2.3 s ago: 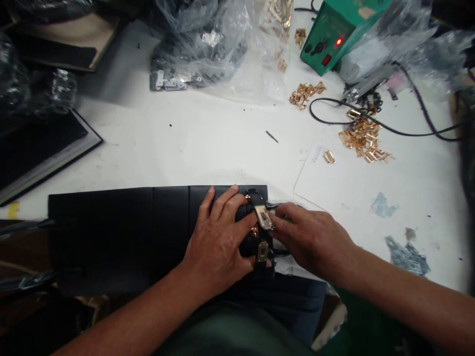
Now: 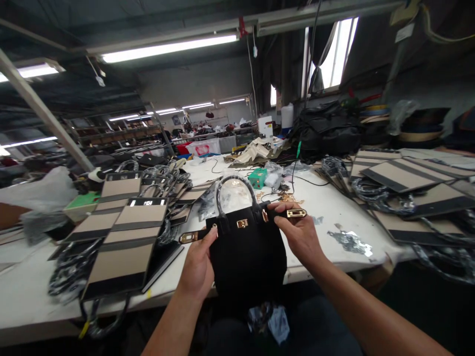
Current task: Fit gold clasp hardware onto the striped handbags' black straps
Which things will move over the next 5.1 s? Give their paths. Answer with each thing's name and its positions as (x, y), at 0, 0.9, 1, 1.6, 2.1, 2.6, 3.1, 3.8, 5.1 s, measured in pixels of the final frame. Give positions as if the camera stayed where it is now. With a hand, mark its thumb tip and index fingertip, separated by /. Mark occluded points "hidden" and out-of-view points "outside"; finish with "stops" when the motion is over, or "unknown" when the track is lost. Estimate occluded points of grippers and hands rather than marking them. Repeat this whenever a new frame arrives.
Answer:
black handbag panel with striped lining and gold clasp: (247, 255) (253, 281) (254, 280) (258, 279) (260, 288) (261, 285) (258, 284) (251, 278) (251, 284)
awl with wrapped handle: (297, 230) (297, 230) (297, 230) (297, 230) (297, 230) (292, 227) (283, 267) (270, 266) (268, 269)
left hand: (217, 228)/(223, 226) (228, 250)/(243, 249) (228, 250)/(244, 249) (235, 247)/(244, 252) (242, 257)/(246, 244) (248, 254)/(250, 250) (250, 257)/(258, 253) (256, 268)/(259, 255) (257, 268)/(258, 259)
right hand: (277, 218)/(280, 214) (271, 240)/(270, 236) (270, 240)/(269, 236) (273, 244)/(271, 241) (278, 252)/(272, 249) (291, 232)/(288, 222) (281, 255)/(277, 251) (269, 269)/(264, 256) (268, 272)/(263, 254)

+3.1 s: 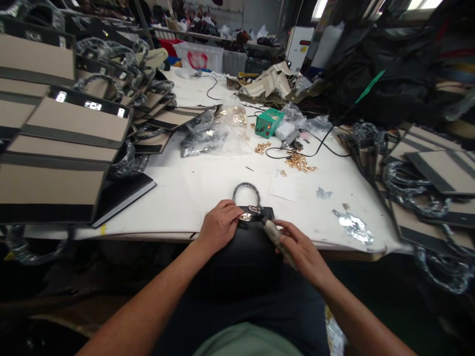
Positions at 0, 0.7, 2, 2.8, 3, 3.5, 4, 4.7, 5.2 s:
black handbag panel with striped lining and gold clasp: (243, 252) (237, 245) (234, 249) (234, 254) (235, 251) (234, 251) (239, 255) (240, 263) (256, 285)
awl with wrapped handle: (279, 242) (265, 240) (266, 243) (266, 241) (266, 241) (267, 245) (271, 237) (285, 209) (285, 209)
left hand: (239, 220)/(250, 217) (244, 234)/(251, 220) (244, 233)/(248, 222) (245, 236)/(248, 222) (246, 235)/(247, 222) (246, 235)/(248, 221) (237, 225)/(239, 221) (231, 216)/(231, 210) (242, 239)/(232, 222)
right hand: (282, 231)/(274, 221) (260, 239)/(257, 223) (257, 239)/(255, 219) (255, 237)/(255, 217) (255, 236)/(255, 217) (254, 235)/(255, 217) (263, 239)/(262, 220) (258, 238)/(254, 225) (254, 246)/(249, 233)

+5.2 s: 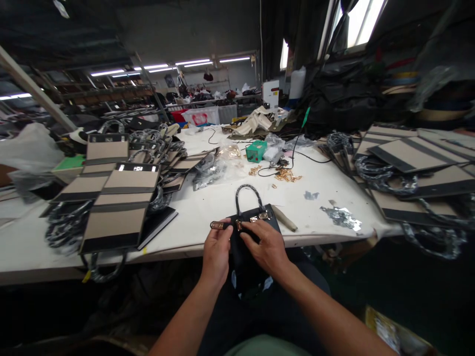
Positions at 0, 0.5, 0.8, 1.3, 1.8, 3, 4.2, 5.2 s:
black handbag panel with striped lining and gold clasp: (249, 259) (251, 264) (247, 251) (232, 258) (251, 268) (281, 260) (280, 257) (267, 247)
left hand: (233, 227)/(229, 221) (241, 237)/(235, 226) (227, 243)/(220, 220) (222, 311)/(186, 234) (184, 250)/(163, 222) (238, 248)/(238, 246) (241, 228)/(243, 225) (243, 240)/(244, 233)
right hand: (245, 234)/(241, 225) (246, 233)/(238, 229) (241, 249)/(234, 228) (233, 241)/(217, 227) (250, 207)/(240, 206) (254, 226)/(254, 229) (315, 195)/(314, 192) (250, 243)/(250, 239)

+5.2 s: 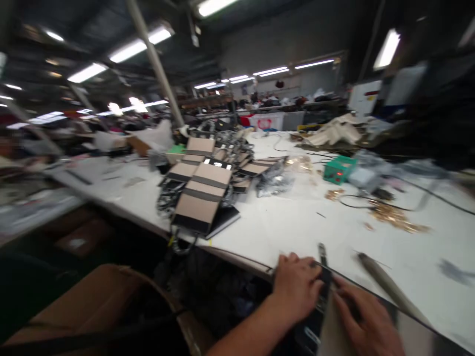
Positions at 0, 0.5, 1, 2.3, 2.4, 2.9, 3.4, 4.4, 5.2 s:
black handbag panel with striped lining and gold clasp: (367, 321) (359, 320) (351, 318) (387, 354) (385, 354) (386, 355) (386, 350) outside (393, 351)

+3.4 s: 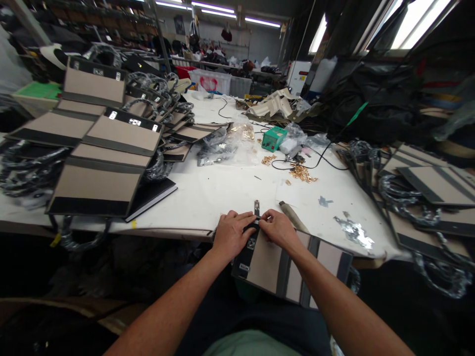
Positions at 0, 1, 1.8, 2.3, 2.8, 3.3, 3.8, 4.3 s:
awl with wrapped handle: (293, 217) (293, 217) (293, 217) (293, 217) (293, 217) (293, 217) (294, 209) (279, 214)
left hand: (253, 229)/(258, 218) (255, 223)/(260, 222) (252, 220)/(251, 215) (257, 220)/(250, 224) (257, 221)/(251, 223) (255, 221)/(249, 221) stops
right hand: (264, 224)/(262, 224) (260, 223)/(259, 226) (263, 224)/(260, 226) (265, 224)/(263, 225) (265, 224)/(262, 225) (286, 210)/(289, 201) (295, 195)/(297, 200) (290, 197)/(289, 207)

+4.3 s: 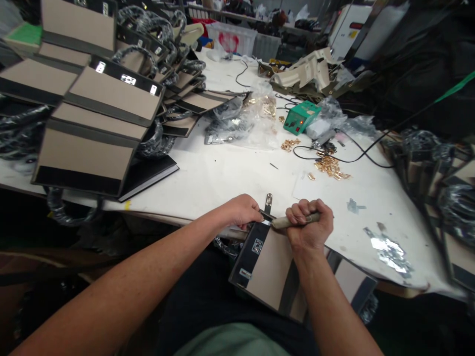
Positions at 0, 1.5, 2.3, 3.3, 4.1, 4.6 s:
awl with wrapped handle: (297, 220) (298, 213) (268, 209) (284, 217) (288, 216) (301, 214)
right hand: (318, 202)/(314, 214) (280, 201)/(284, 216) (255, 199)/(260, 213) (277, 205)/(281, 221) (284, 203)/(288, 218) (285, 201)/(287, 216)

